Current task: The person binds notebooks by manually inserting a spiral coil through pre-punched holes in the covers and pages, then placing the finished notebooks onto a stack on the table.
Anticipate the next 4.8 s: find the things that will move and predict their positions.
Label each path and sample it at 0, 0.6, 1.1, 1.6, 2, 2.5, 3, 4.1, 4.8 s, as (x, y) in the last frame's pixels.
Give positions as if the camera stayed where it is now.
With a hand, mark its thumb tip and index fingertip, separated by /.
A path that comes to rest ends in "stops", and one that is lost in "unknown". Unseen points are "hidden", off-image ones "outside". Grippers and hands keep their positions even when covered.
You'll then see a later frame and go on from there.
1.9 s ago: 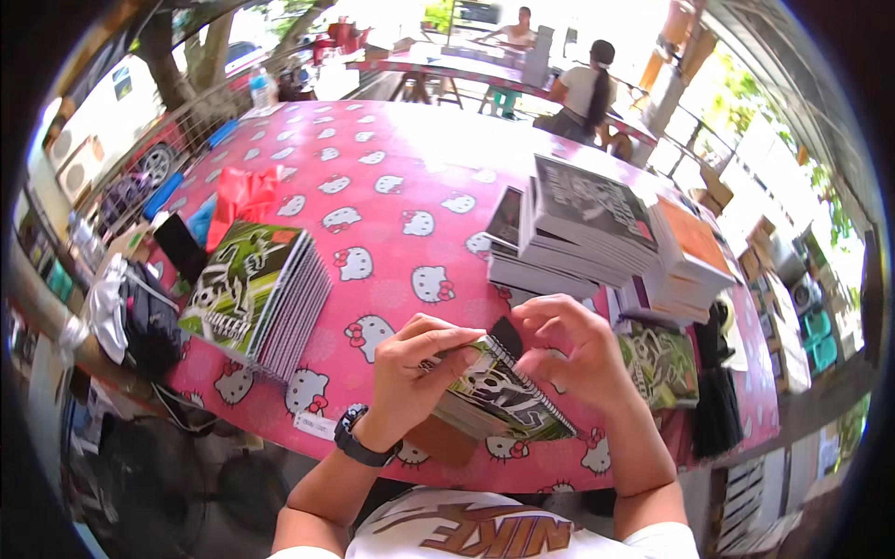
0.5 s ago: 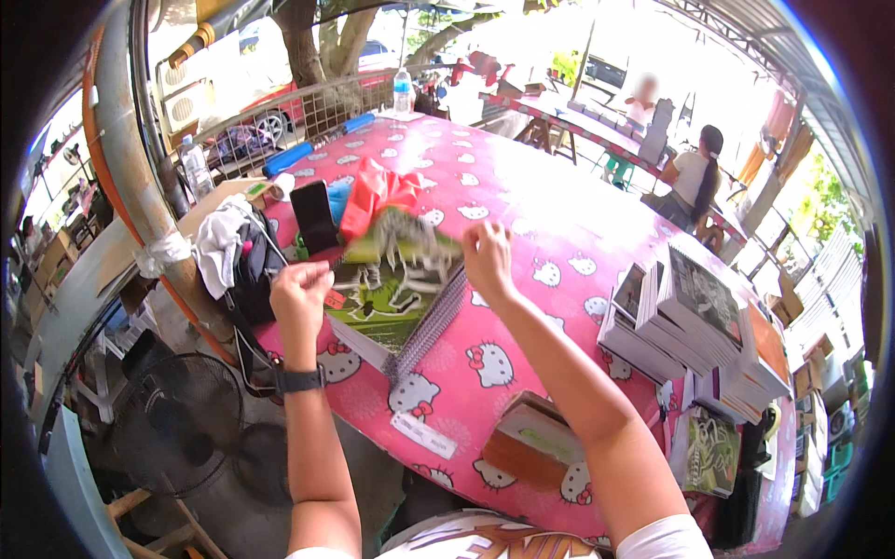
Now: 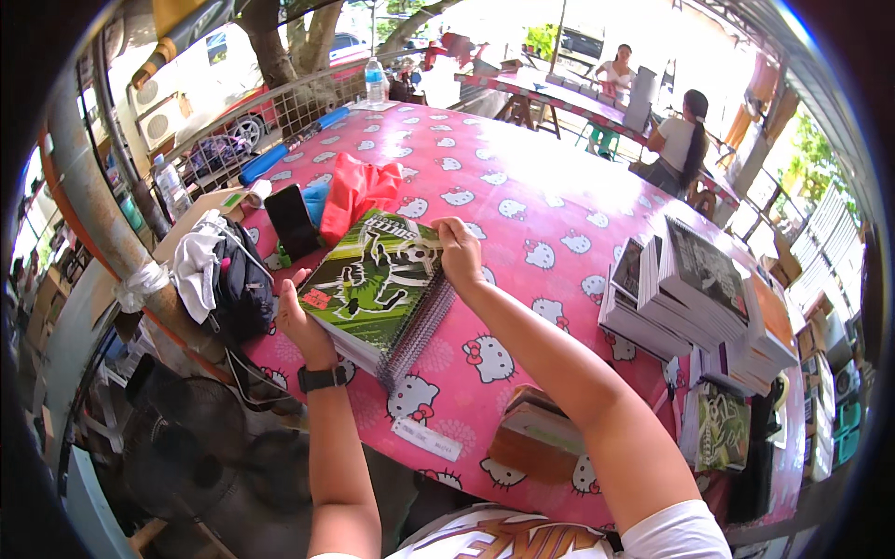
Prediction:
green soccer notebook: (375, 279) (404, 271) stops
green soccer notebook: (722, 426) (722, 426) (697, 397) (637, 359) (598, 398) (534, 391) (517, 379) (530, 390) (544, 397)
bunch of black spiral coils: hidden hidden hidden hidden hidden (756, 478) (751, 478) (689, 342) (630, 355)
black curved rubber pad: (606, 381) (606, 381) (606, 381) (606, 381) (606, 381) (606, 381) (606, 381) (606, 381) (587, 365)
left hand: (282, 281)/(307, 273) (478, 428)/(456, 367) (629, 446)/(620, 399) (589, 379)/(585, 343) (555, 389)/(561, 369) (486, 360)/(490, 321) (477, 351)/(479, 326) (494, 381)/(489, 351) (517, 393)/(505, 356)
right hand: (442, 223)/(434, 223) (690, 403)/(701, 390) (687, 450)/(697, 428) (652, 422)/(676, 392) (616, 443)/(619, 429) (732, 478)/(749, 472) (726, 488)/(751, 478) (717, 381)/(732, 340) (575, 380)/(572, 353)

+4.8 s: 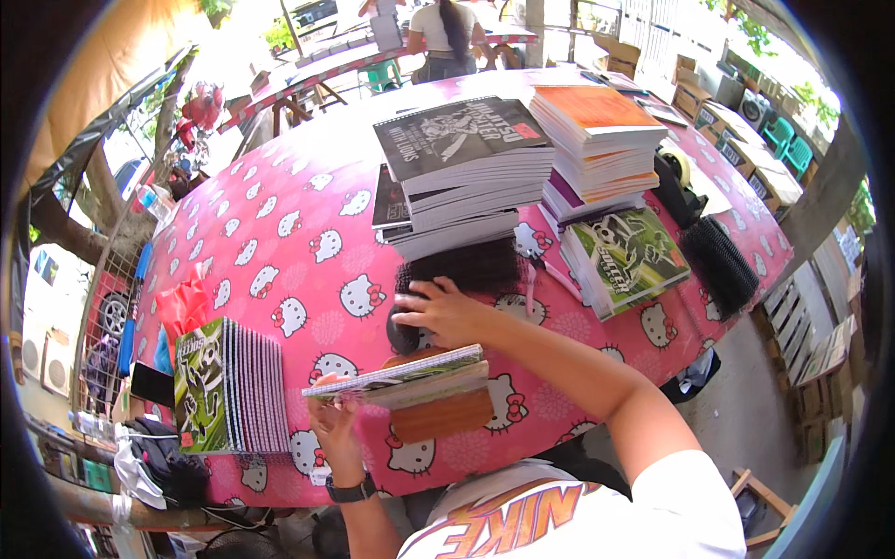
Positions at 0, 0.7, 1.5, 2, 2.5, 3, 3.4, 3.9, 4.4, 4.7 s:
bunch of black spiral coils: (461, 268) (454, 274) (443, 296) stops
black curved rubber pad: (406, 324) (540, 317) (540, 317) (540, 317) (540, 317) (540, 317) (540, 317) (540, 317) (544, 346) (524, 355)
black spiral coil: hidden hidden hidden (554, 297) (523, 359) (532, 371) (531, 378) (554, 394) (555, 405) (546, 401)
left hand: (353, 403)/(328, 376) (373, 395)/(351, 378) (331, 361)/(331, 348) (493, 363)/(453, 324) (474, 384)/(468, 367) (471, 389)/(469, 378) (467, 389)/(467, 381) (486, 389)/(484, 372) (490, 402)/(482, 384) (488, 403)/(480, 383)
right hand: (427, 331)/(400, 314) (479, 287)/(465, 263) (459, 269)/(452, 243) (556, 311)/(534, 272) (512, 367)/(498, 351) (519, 371)/(496, 365) (515, 370)/(489, 367) (524, 363)/(510, 325) (540, 375)/(545, 323) (559, 361)/(515, 342)

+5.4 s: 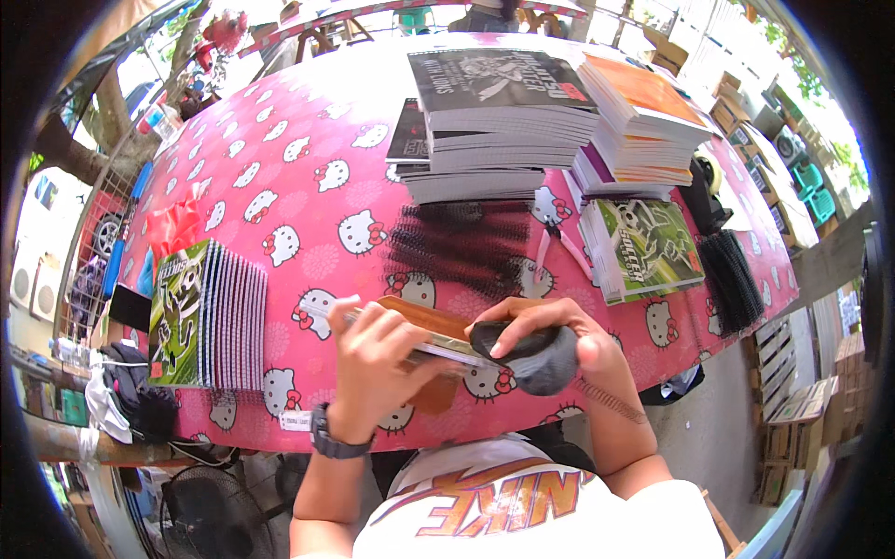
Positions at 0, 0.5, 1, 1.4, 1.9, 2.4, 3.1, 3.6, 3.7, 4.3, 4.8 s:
green soccer notebook: (417, 345) (393, 344) (399, 349) (394, 347) (394, 352) (397, 346) (400, 346) (405, 344) (402, 345) (400, 370) (382, 406)
black curved rubber pad: (529, 355) (493, 332) (459, 310) (445, 316) (427, 280) (419, 317) (413, 302) (386, 288) (376, 296) hidden hidden
black spiral coil: (576, 384) (553, 361) (517, 346) (506, 350) (495, 347) (476, 354) (463, 346) (441, 332) (434, 333) (437, 339) (424, 345)
left hand: (448, 364)/(421, 342) (459, 358)/(430, 336) (431, 350)/(403, 329) (432, 346)/(386, 293) (423, 346)/(361, 280) (382, 330)/(335, 285) (347, 319)/(324, 285) (342, 318)/(325, 287) (340, 316)/(320, 286) (360, 324)/(350, 294) (394, 336)/(379, 322)
right hand: (579, 336)/(495, 335) (510, 329)/(487, 313) (484, 322)/(464, 302) (474, 316)/(455, 301) (450, 251)/(439, 276) (456, 332)/(431, 313) (451, 304)/(411, 283) (424, 304)/(390, 283) (414, 306)/(381, 278) (393, 331)/(376, 292) (386, 340)/(394, 317)

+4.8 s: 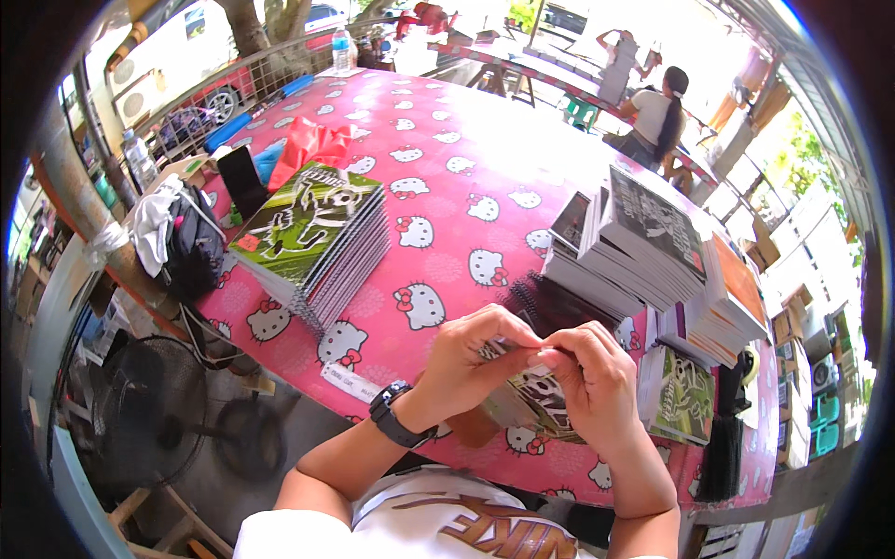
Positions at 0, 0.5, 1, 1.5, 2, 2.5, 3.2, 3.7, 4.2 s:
green soccer notebook: (538, 395) (311, 181) (290, 224) (323, 208) stops
green soccer notebook: (684, 397) (684, 397) (684, 397) (684, 397) (687, 391) (685, 380) (542, 343) (533, 345) (459, 359)
black spiral coil: (557, 375) (359, 218) (325, 240) hidden hidden hidden hidden hidden hidden
left hand: (532, 357)/(531, 341) (240, 200)/(219, 184) (235, 233)/(200, 220) (340, 263)/(339, 240) (556, 440)/(572, 385) (560, 416)/(573, 368) (457, 329)/(457, 295) (465, 307)/(459, 281) (387, 292)/(393, 276)
right hand: (537, 356)/(551, 344) (612, 295)/(632, 258) (517, 337)/(532, 315) (653, 393)/(676, 381) (653, 402)/(658, 390) (654, 407)/(659, 392) (553, 385)/(559, 364) (530, 395)/(529, 382) (520, 397)/(518, 369)

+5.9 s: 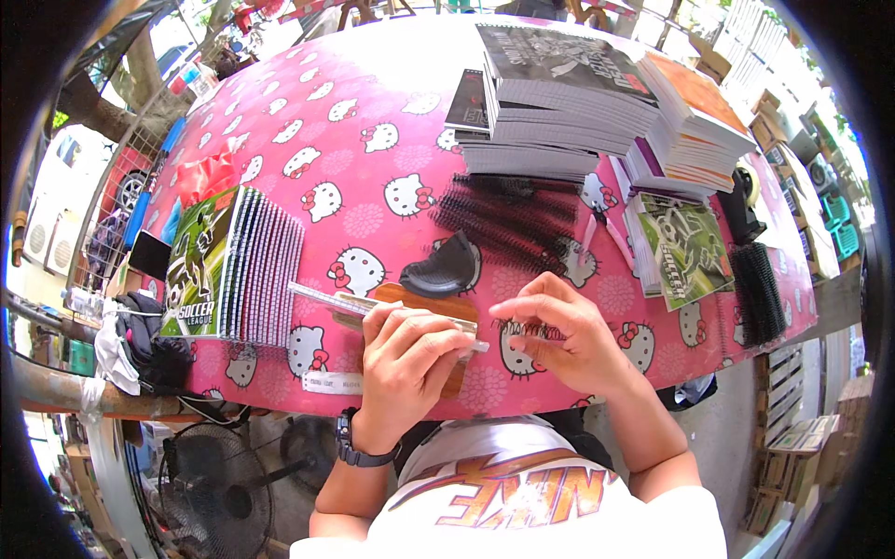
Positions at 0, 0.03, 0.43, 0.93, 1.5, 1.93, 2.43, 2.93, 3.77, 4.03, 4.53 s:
black curved rubber pad: (442, 267) (442, 267) (442, 267) (442, 267) (442, 267) (442, 267) (460, 280) (511, 299) (505, 292) (509, 290) (512, 309)
black spiral coil: (538, 333) (536, 334) (531, 360) (531, 344) (534, 337) (536, 378) (547, 373) (551, 360) (557, 333) (558, 345) (558, 353)
left hand: (462, 348)/(466, 339) (460, 351)/(466, 341) (451, 366)/(462, 363) (472, 343)/(476, 327) (479, 332)/(475, 328) (482, 361)/(479, 340) (489, 361)/(483, 342) (492, 354)/(490, 336) (494, 354)/(490, 335) (490, 346)/(489, 336) (493, 355)/(480, 332)
right hand: (513, 341)/(501, 317) (513, 342)/(501, 317) (503, 369)/(487, 352) (503, 357)/(489, 329) (520, 340)/(505, 323) (504, 298)/(486, 272) (470, 303)/(460, 250) (512, 342)/(500, 287) (498, 330)/(522, 265) (511, 324)/(522, 260) (563, 303)/(494, 295)

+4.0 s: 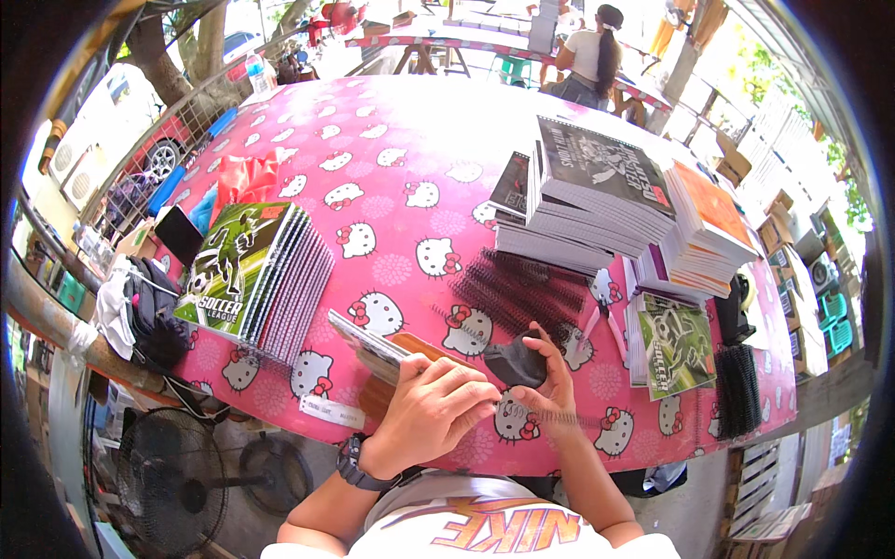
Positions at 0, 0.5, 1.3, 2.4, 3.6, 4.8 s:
green soccer notebook: (406, 363) (406, 362) (415, 364) (429, 382) (432, 375) (454, 376)
black curved rubber pad: (516, 362) (519, 378) (497, 359) (477, 348) (449, 331) (448, 312)
black spiral coil: (552, 415) (551, 422) (538, 408) (510, 401) (467, 368) (471, 368)
left hand: (494, 407)/(494, 398) (493, 416)/(486, 393) (476, 404)/(458, 380) (433, 378)/(420, 361) (391, 344)/(369, 307) (390, 341)/(386, 308)
right hand: (512, 392)/(530, 337) (564, 381)/(503, 364) (518, 380)/(501, 363) (493, 370)/(480, 346) (461, 341)/(449, 327) (442, 328)/(447, 290)

